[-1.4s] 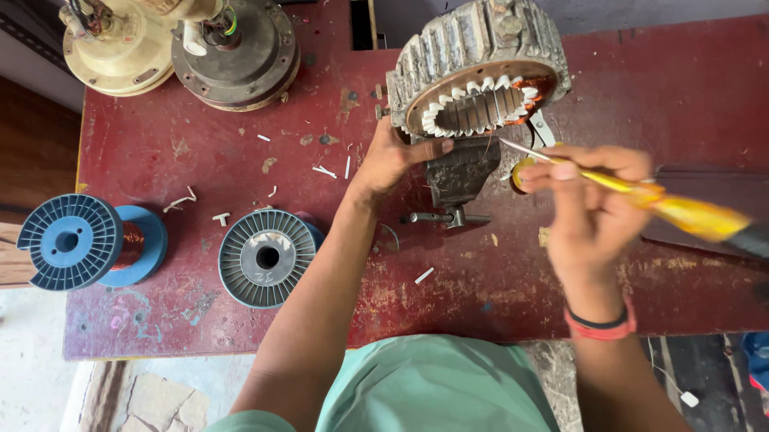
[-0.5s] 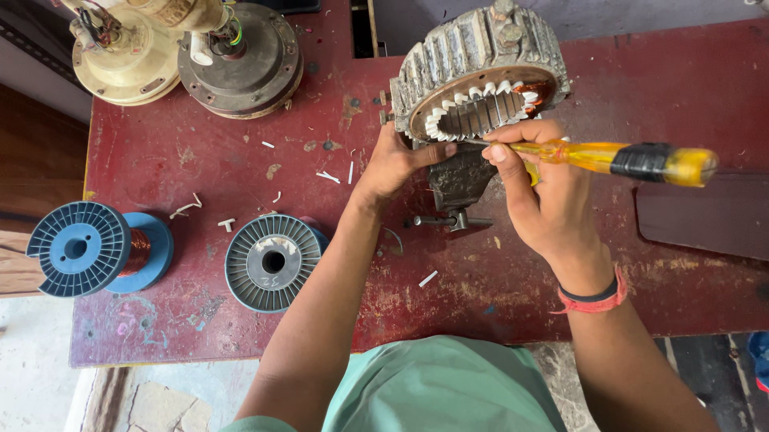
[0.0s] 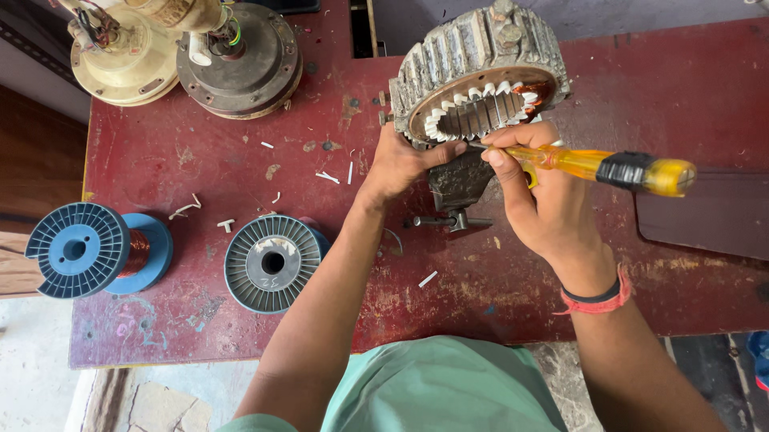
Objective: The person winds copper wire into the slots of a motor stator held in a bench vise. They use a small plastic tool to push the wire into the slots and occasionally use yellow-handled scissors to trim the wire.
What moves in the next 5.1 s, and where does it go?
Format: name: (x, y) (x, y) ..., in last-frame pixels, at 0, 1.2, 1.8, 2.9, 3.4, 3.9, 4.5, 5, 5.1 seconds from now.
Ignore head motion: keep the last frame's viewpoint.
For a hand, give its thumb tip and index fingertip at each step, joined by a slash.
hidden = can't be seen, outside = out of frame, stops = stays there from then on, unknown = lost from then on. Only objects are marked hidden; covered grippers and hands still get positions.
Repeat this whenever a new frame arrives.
yellow-handled screwdriver with black tape: (577, 162) (584, 138) (593, 158) hidden hidden hidden hidden (551, 175) (551, 175)
thin copper wire strand: (492, 149) (492, 149) (492, 149) (481, 160) (480, 166) (482, 168) (489, 143) (491, 174) (488, 178)
right hand: (495, 153)/(499, 146) (490, 148)/(498, 136) (567, 178)/(566, 178) (480, 146)/(481, 110) (482, 145)/(485, 99) (483, 148)/(484, 101) (494, 148)/(502, 150) (485, 221)/(485, 221) (477, 232)/(477, 232)

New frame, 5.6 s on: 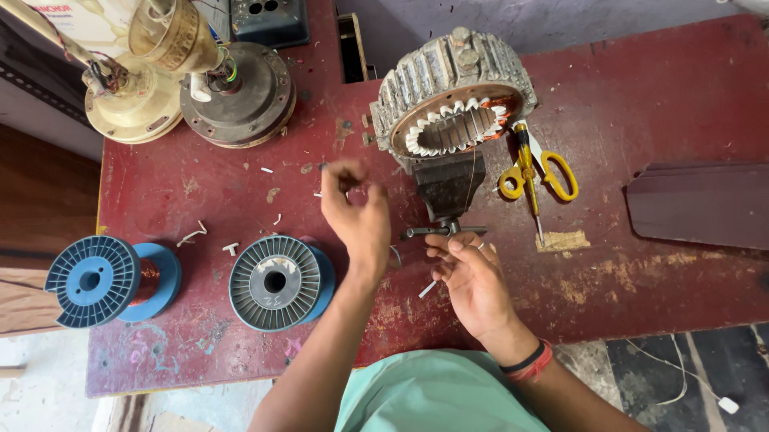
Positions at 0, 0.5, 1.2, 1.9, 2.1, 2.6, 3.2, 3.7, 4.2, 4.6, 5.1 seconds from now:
blue wire spool with grey ribbed top: (282, 281) (282, 281) (282, 281) (282, 281) (284, 284) (314, 294) (235, 272) (221, 321) (191, 224) (242, 226) (249, 221)
thin copper wire strand: (471, 187) (465, 196) (459, 205) (477, 172) (471, 167) hidden hidden hidden hidden hidden hidden
left hand: (382, 187)/(368, 160) (445, 219)/(456, 198) (452, 225)/(466, 203) (409, 218)/(405, 196) (339, 290)/(312, 240) (303, 316)/(295, 246) (231, 281)/(217, 233) (219, 308)/(216, 244) (200, 229)/(131, 197) (282, 240)/(236, 187) (427, 191)/(360, 97)
right hand: (458, 246)/(456, 245) (423, 276)/(421, 263) (435, 285)/(432, 273) (467, 232)/(490, 218) (444, 306)/(459, 298) (364, 312)/(330, 265) (426, 270)/(420, 271) (471, 273)/(474, 274) (471, 299)/(491, 310) (449, 326)/(459, 295) (467, 198)/(482, 187)

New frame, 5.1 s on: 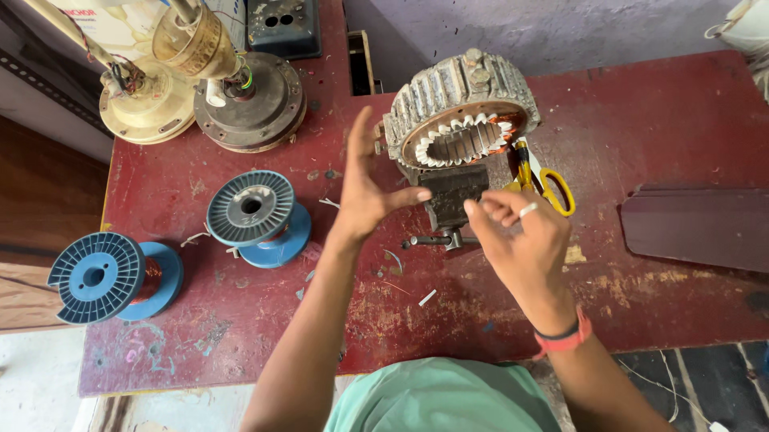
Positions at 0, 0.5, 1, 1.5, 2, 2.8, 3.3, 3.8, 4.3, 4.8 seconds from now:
thin copper wire strand: hidden (472, 161) (471, 166) (469, 165) (470, 169) (476, 218) (472, 213) (474, 225) (491, 196) (492, 156)
left hand: (434, 197)/(372, 106) (462, 172)/(453, 140) (461, 175)/(451, 139) (460, 175)/(452, 143) (459, 176)/(451, 144) (455, 178)/(447, 144) (410, 191)/(393, 158) (470, 221)/(479, 205) (476, 192)/(468, 179) (340, 126)/(384, 118)
right hand: (471, 205)/(486, 195) (476, 161)/(480, 161) (477, 170)/(475, 165) (476, 167)/(475, 166) (475, 172)/(475, 168) (468, 290)/(470, 288) (459, 299)/(460, 297) (461, 304)/(465, 301) (509, 211)/(523, 205) (498, 162)/(494, 146)

